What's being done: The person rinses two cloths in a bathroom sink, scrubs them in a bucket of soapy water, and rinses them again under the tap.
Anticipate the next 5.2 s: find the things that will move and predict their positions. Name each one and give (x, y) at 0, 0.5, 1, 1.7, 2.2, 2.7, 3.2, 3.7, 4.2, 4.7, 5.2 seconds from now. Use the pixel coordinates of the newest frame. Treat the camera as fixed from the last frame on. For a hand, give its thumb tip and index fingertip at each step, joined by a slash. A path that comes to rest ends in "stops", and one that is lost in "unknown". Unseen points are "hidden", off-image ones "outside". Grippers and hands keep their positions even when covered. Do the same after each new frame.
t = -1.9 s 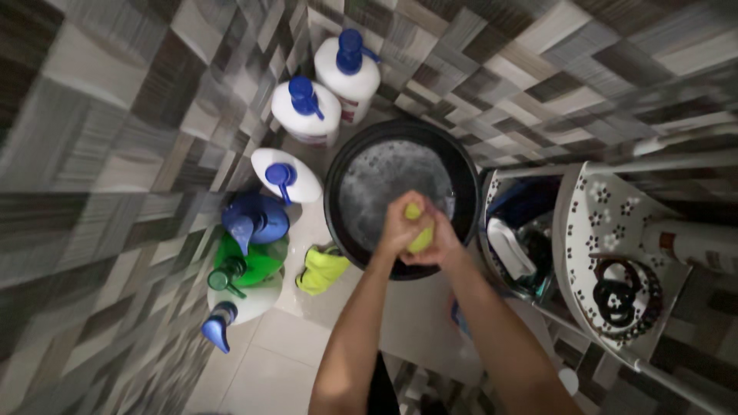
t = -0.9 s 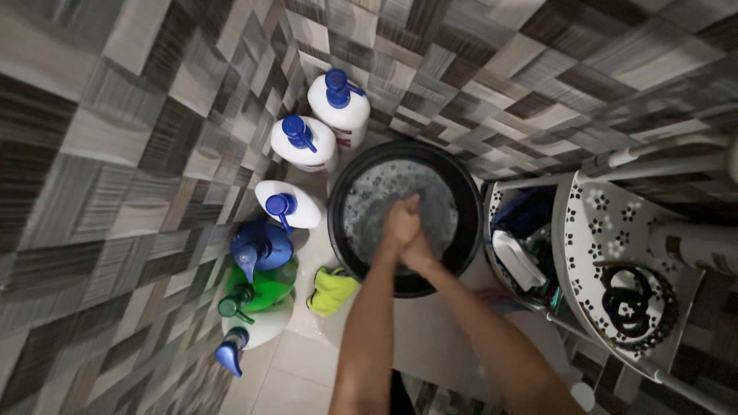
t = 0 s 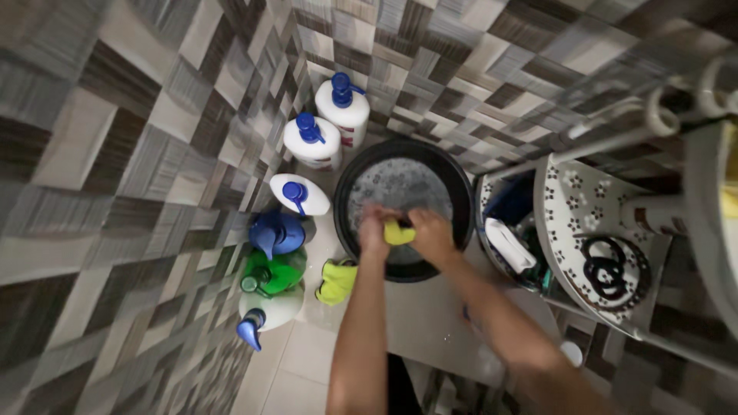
yellow and gray cloth: (398, 233) (400, 253) hidden hidden hidden outside outside stops
yellow and gray cloth: (337, 281) (336, 274) outside outside outside outside outside outside outside outside outside
left hand: (367, 208)/(378, 211) (336, 282)/(329, 269) (432, 405)/(429, 381) outside outside outside outside outside outside outside outside
right hand: (410, 229)/(411, 219) (398, 278)/(409, 263) outside outside outside outside outside outside outside outside outside

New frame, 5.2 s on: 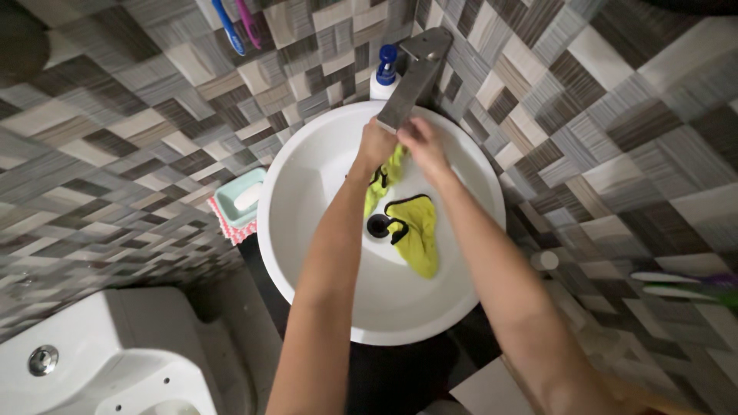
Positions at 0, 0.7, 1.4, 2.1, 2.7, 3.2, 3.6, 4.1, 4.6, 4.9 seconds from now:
yellow and gray cloth: (386, 175) (400, 160) (373, 149) (388, 154) (391, 157) (401, 169) (397, 177) (390, 164) (400, 166) (392, 159)
left hand: (398, 128)/(390, 119) (384, 163)/(375, 158) (359, 109)/(363, 107) (366, 135)/(383, 139) (379, 136)/(375, 140) (401, 147)/(401, 136) (400, 136)/(391, 129) (388, 129)/(387, 139) (397, 139)/(382, 117) (378, 119)/(372, 115)
right hand: (401, 133)/(401, 130) (432, 97)/(428, 102) (390, 166)/(383, 144) (404, 157)/(402, 131) (407, 132)/(399, 133) (406, 146)/(377, 157) (374, 175)/(379, 172) (399, 171)/(399, 150) (399, 149)/(398, 146) (404, 131)/(398, 124)

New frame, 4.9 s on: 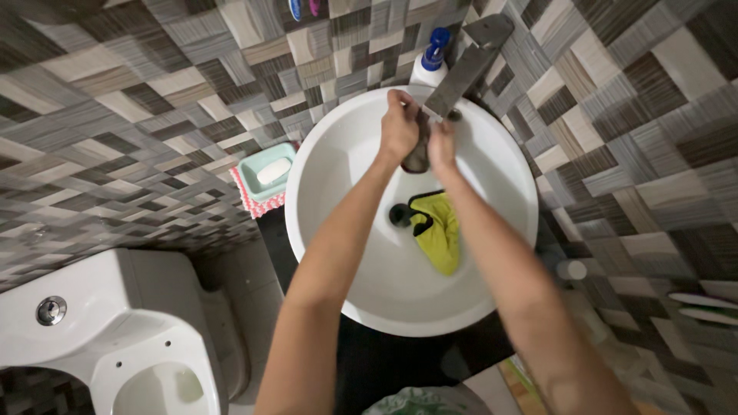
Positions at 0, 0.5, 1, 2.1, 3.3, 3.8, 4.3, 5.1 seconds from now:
yellow and gray cloth: (417, 150) (401, 148) (416, 157) (400, 130) (420, 148) (410, 134) (405, 182) (398, 185)
left hand: (411, 107)/(405, 101) (383, 125)/(397, 130) (408, 138)/(414, 138) (414, 126)/(392, 110) (440, 139)/(438, 127) (418, 120)/(420, 130) (393, 145)/(402, 158) (379, 136)/(381, 153)
right hand: (433, 122)/(427, 114) (397, 119)/(402, 118) (417, 125)/(421, 125) (431, 131)/(423, 137) (427, 160)/(408, 150) (402, 166)/(408, 164) (417, 190)/(416, 177) (407, 207)/(420, 170)

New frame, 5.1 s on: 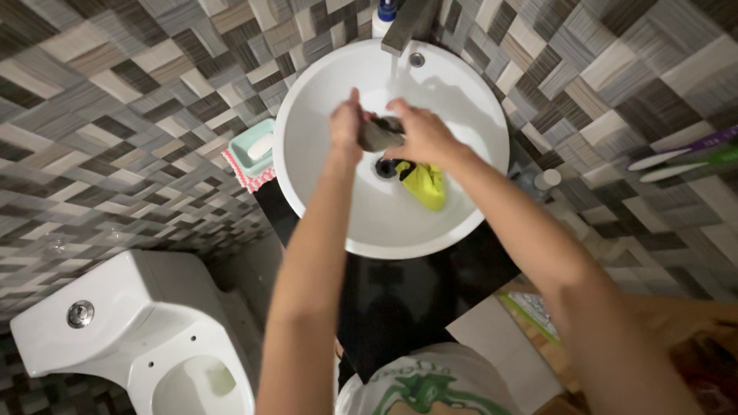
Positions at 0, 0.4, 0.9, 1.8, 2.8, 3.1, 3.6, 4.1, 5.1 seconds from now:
yellow and gray cloth: (424, 184) (424, 184) (424, 184) (424, 184) (386, 100) (405, 107) (388, 116) (386, 117) (407, 112)
yellow and gray cloth: (379, 134) (391, 151) (566, 293) hidden hidden hidden hidden hidden hidden
left hand: (355, 90)/(360, 106) (393, 113)/(374, 93) (568, 272)/(564, 270) (684, 381)/(727, 378) (386, 99)/(363, 73) (420, 99)/(395, 86) (387, 75)/(378, 61) (363, 102)/(379, 102) (394, 96)/(396, 83)
right hand: (391, 151)/(397, 114) (399, 173)/(404, 119) (537, 292)/(566, 274) (656, 292)/(643, 289) (381, 82)/(389, 62) (410, 70)/(413, 54) (392, 106)/(391, 102) (384, 87)/(381, 85) (407, 75)/(409, 68)

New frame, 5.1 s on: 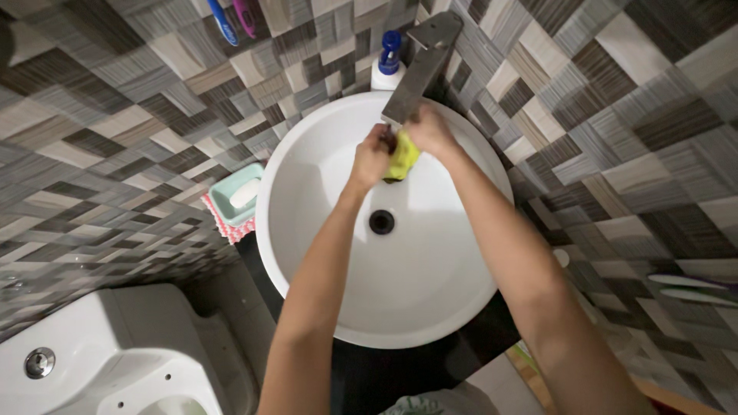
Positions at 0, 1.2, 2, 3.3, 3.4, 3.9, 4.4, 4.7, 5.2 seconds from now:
yellow and gray cloth: (400, 156) (383, 153) (373, 151) (393, 161) (403, 154) (418, 147) (381, 148) (393, 148) (391, 155)
left hand: (387, 141)/(389, 126) (371, 140)/(389, 142) (364, 140)/(380, 139) (376, 155)/(378, 139) (374, 156)/(380, 130) (385, 142)/(394, 115) (376, 130)/(369, 126) (378, 125)/(384, 123) (413, 135)/(406, 136)
right hand: (402, 119)/(404, 109) (370, 145)/(376, 146) (360, 147)/(368, 149) (418, 124)/(413, 127) (431, 119)/(424, 119) (446, 132)/(440, 131) (405, 126)/(390, 127) (419, 128)/(404, 121) (390, 167)/(380, 164)

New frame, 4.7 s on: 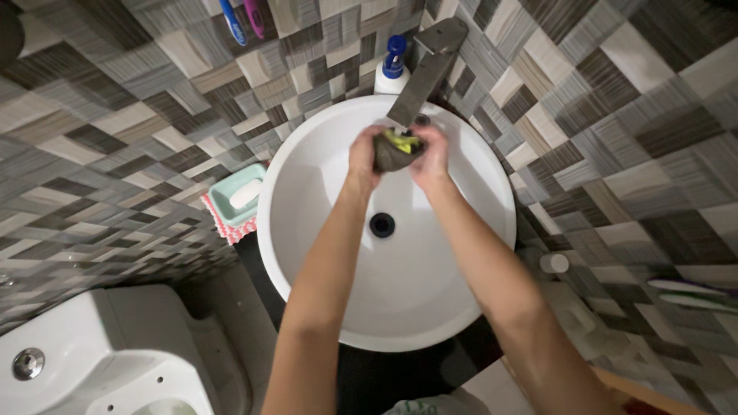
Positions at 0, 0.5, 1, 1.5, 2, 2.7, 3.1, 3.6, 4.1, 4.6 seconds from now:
yellow and gray cloth: (395, 149) (393, 156) (396, 152) (384, 176) (399, 153) (407, 210) (391, 208) (382, 202) (375, 195) (350, 214)
left hand: (380, 125)/(386, 123) (415, 136)/(408, 137) (387, 122)/(386, 125) (385, 147)/(387, 143) (404, 130)/(399, 127) (415, 200)/(412, 190) (408, 173)/(410, 174) (364, 170)/(362, 163) (353, 168)/(353, 166) (340, 170)/(326, 169)
right hand: (421, 129)/(405, 122) (391, 167)/(381, 164) (380, 156)/(379, 149) (390, 100)/(383, 118) (422, 88)/(419, 78) (439, 178)/(376, 194) (380, 214)/(382, 209) (372, 196)/(376, 199) (383, 205)/(386, 196) (389, 249)/(390, 210)

